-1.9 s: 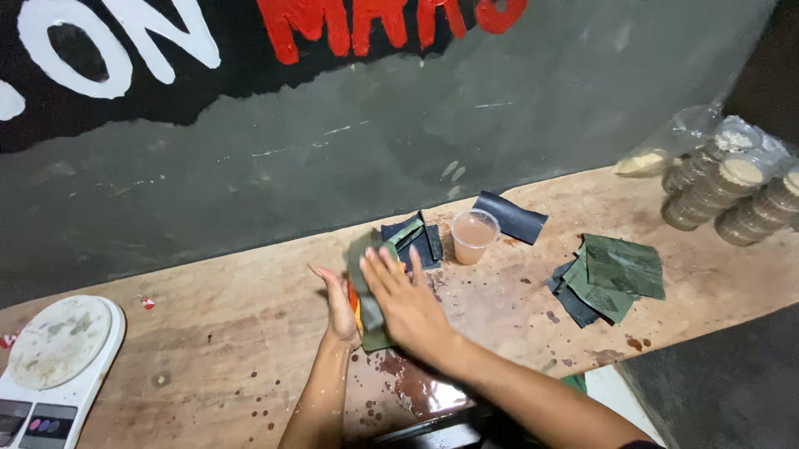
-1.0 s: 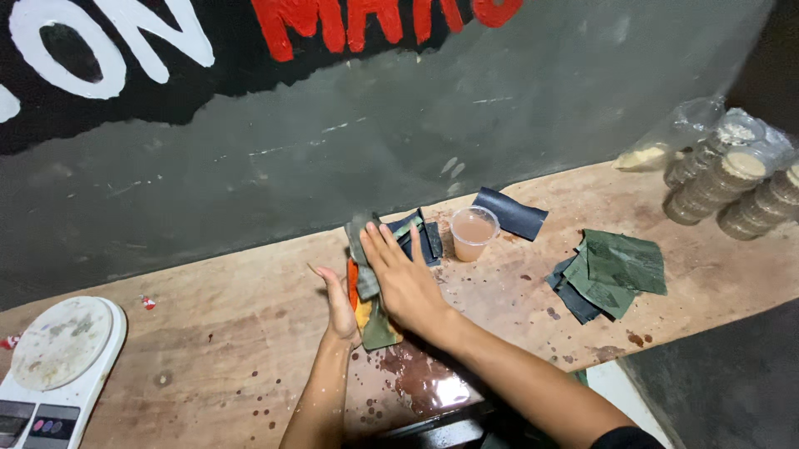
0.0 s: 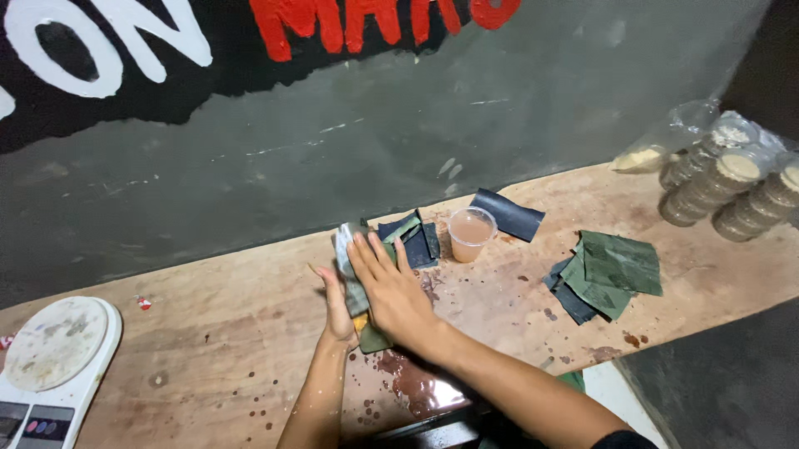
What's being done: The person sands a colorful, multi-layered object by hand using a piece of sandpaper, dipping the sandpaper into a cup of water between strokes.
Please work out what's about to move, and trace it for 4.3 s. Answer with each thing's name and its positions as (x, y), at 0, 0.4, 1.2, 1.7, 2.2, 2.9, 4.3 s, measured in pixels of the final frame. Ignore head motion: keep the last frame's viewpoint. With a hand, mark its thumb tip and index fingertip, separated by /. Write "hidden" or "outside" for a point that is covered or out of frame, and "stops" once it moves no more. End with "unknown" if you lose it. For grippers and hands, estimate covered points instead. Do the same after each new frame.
gray-green sandpaper piece: (355, 268) (365, 307) (378, 289) (387, 313) (374, 260) (375, 262) (349, 262)
right hand: (378, 289)/(349, 247) (385, 324)/(363, 284) (409, 314)/(376, 271) (409, 338)/(381, 289) (398, 296)/(373, 238) (396, 294)/(374, 241) (374, 283)/(343, 238)

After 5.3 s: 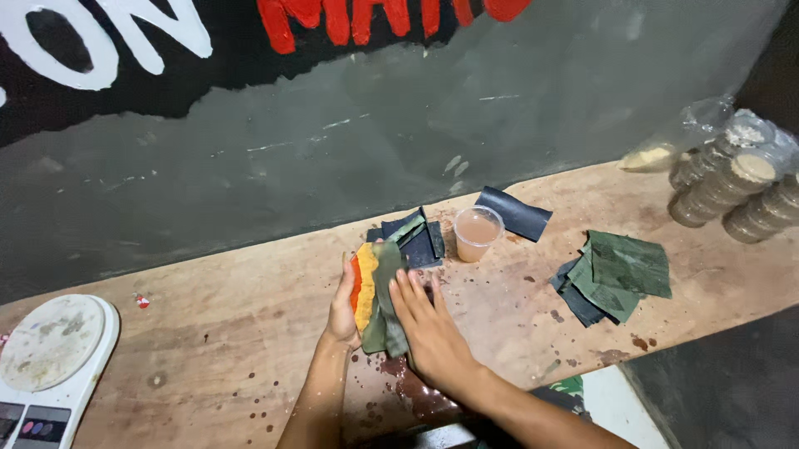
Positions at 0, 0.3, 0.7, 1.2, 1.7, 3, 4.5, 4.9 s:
gray-green sandpaper piece: (397, 312) (392, 290) (396, 313) (382, 266) (370, 323) (400, 323) (396, 325) (381, 259)
left hand: (346, 259)/(385, 244) (349, 261)/(387, 247) (348, 260)/(386, 241) (351, 261)/(384, 242) (322, 263)/(387, 242) (355, 259)/(384, 240) (347, 259)/(385, 241) (336, 252)/(385, 241)
right hand: (420, 334)/(392, 284) (429, 322)/(392, 265) (414, 340)/(391, 287) (405, 300)/(381, 245) (387, 342)/(366, 298) (406, 353)/(397, 297) (415, 353)/(394, 298) (405, 295)/(382, 238)

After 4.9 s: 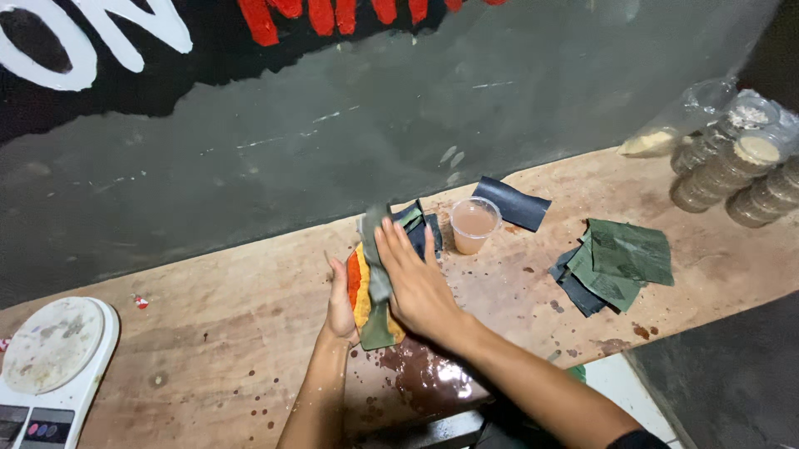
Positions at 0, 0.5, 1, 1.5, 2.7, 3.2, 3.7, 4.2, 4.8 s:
gray-green sandpaper piece: (377, 254) (366, 316) (350, 274) (353, 255) (376, 282) (368, 267) (371, 260) (392, 305) (365, 304)
left hand: (331, 249)/(381, 236) (300, 240)/(381, 237) (304, 242)/(367, 225) (311, 257)/(375, 236) (314, 256)/(381, 235) (316, 254)/(377, 238) (328, 250)/(368, 235) (324, 245)/(373, 232) (323, 262)/(382, 240)
right hand: (402, 291)/(377, 233) (392, 333)/(359, 292) (382, 299)/(335, 265) (383, 267)/(341, 233) (400, 309)/(369, 280) (392, 290)/(359, 253) (391, 281)/(366, 245) (415, 332)/(386, 286) (385, 326)/(357, 289)

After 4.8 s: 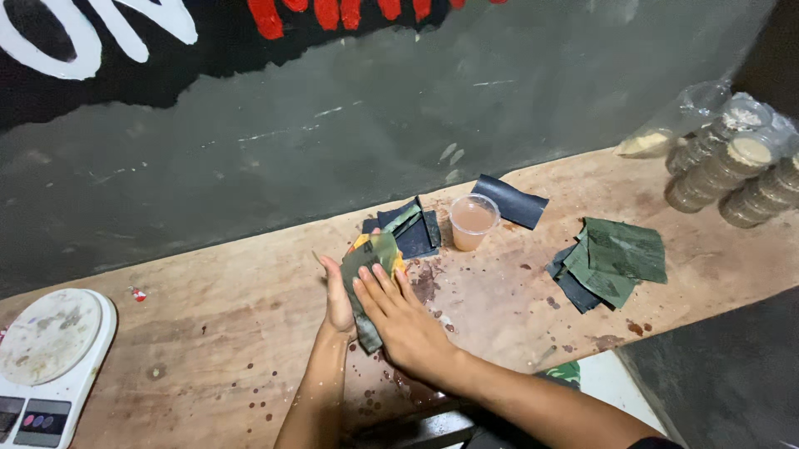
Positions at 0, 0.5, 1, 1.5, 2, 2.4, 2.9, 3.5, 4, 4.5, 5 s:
orange, yellow and green layered slab: (373, 284) (375, 286) (375, 286) (373, 282) (375, 284) (375, 287) (373, 282) (370, 284) (369, 281) (359, 260) (381, 284)
gray-green sandpaper piece: (365, 299) (361, 262) (368, 270) (375, 320) (398, 330) (379, 249) (366, 307) (367, 313) (435, 284) (420, 269) (430, 238)
left hand: (323, 256)/(381, 236) (319, 258)/(362, 235) (307, 251)/(377, 239) (321, 254)/(371, 227) (341, 250)/(374, 230) (345, 247)/(375, 230) (315, 257)/(376, 237) (315, 255)/(367, 229) (333, 253)/(374, 241) (323, 259)/(338, 234) (342, 276)/(368, 268)
right hand: (383, 321)/(357, 284) (388, 295)/(356, 245) (392, 294)/(359, 254) (393, 339)/(367, 299) (417, 352)/(389, 310) (406, 276)/(378, 229) (378, 330)/(359, 287) (374, 338)/(356, 294) (453, 290)/(434, 307) (415, 271)/(400, 265) (418, 252)/(423, 256)

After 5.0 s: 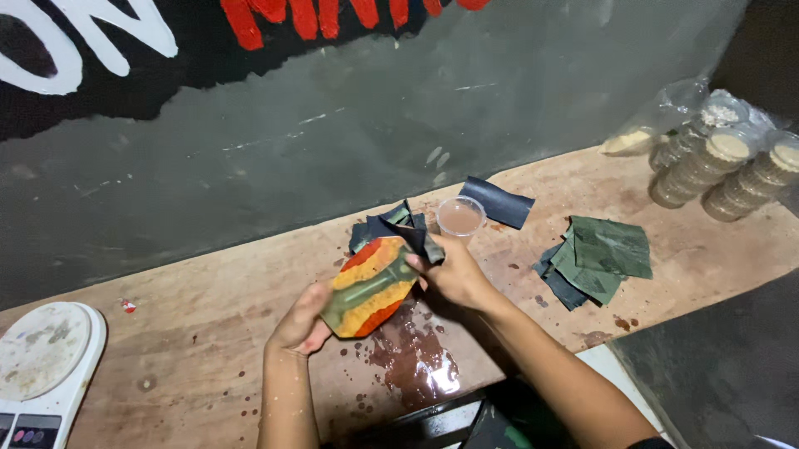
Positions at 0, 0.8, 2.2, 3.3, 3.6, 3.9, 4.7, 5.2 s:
orange, yellow and green layered slab: (371, 288) (368, 273) (362, 279) (370, 282) (368, 282) (371, 283) (365, 273) (363, 273)
gray-green sandpaper piece: (417, 242) (476, 204) (451, 223) (464, 216) stops
left hand: (332, 282)/(358, 273) (377, 301)/(370, 263) (375, 288)/(364, 273) (378, 283)/(374, 265) (373, 281)/(369, 265) (373, 277)/(371, 264) (376, 285)/(364, 256) (356, 273)/(358, 257)
right hand: (406, 256)/(411, 260) (502, 213)/(451, 181) (452, 229)/(461, 222) (376, 257)/(374, 230) (384, 255)/(375, 224) (402, 271)/(379, 223) (446, 236)/(449, 206) (457, 223)/(457, 216)

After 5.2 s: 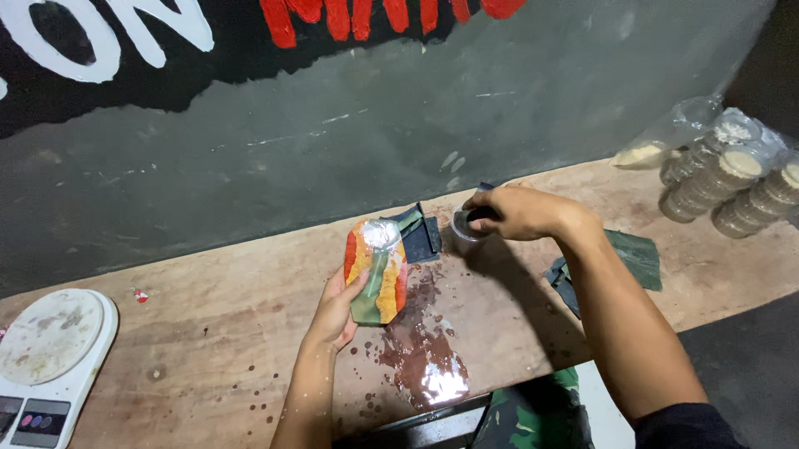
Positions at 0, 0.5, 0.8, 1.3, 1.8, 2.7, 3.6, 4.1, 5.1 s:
gray-green sandpaper piece: (478, 217) (472, 214) (469, 221) (421, 200) (381, 266) (375, 249) (362, 281) (368, 270) (391, 234)
left hand: (370, 271)/(372, 255) (374, 279)/(368, 251) (378, 284)/(365, 249) (387, 290)/(371, 245) (386, 293)/(373, 250) (386, 301)/(371, 255) (381, 302)/(367, 267) (388, 293)/(373, 251) (394, 297)/(378, 251)
right hand: (472, 226)/(471, 219) (472, 231)/(467, 208) (486, 223)/(472, 219) (438, 220)/(411, 197) (392, 300)/(361, 260) (397, 281)/(361, 241) (382, 313)/(346, 280) (384, 299)/(348, 264) (408, 267)/(381, 220)

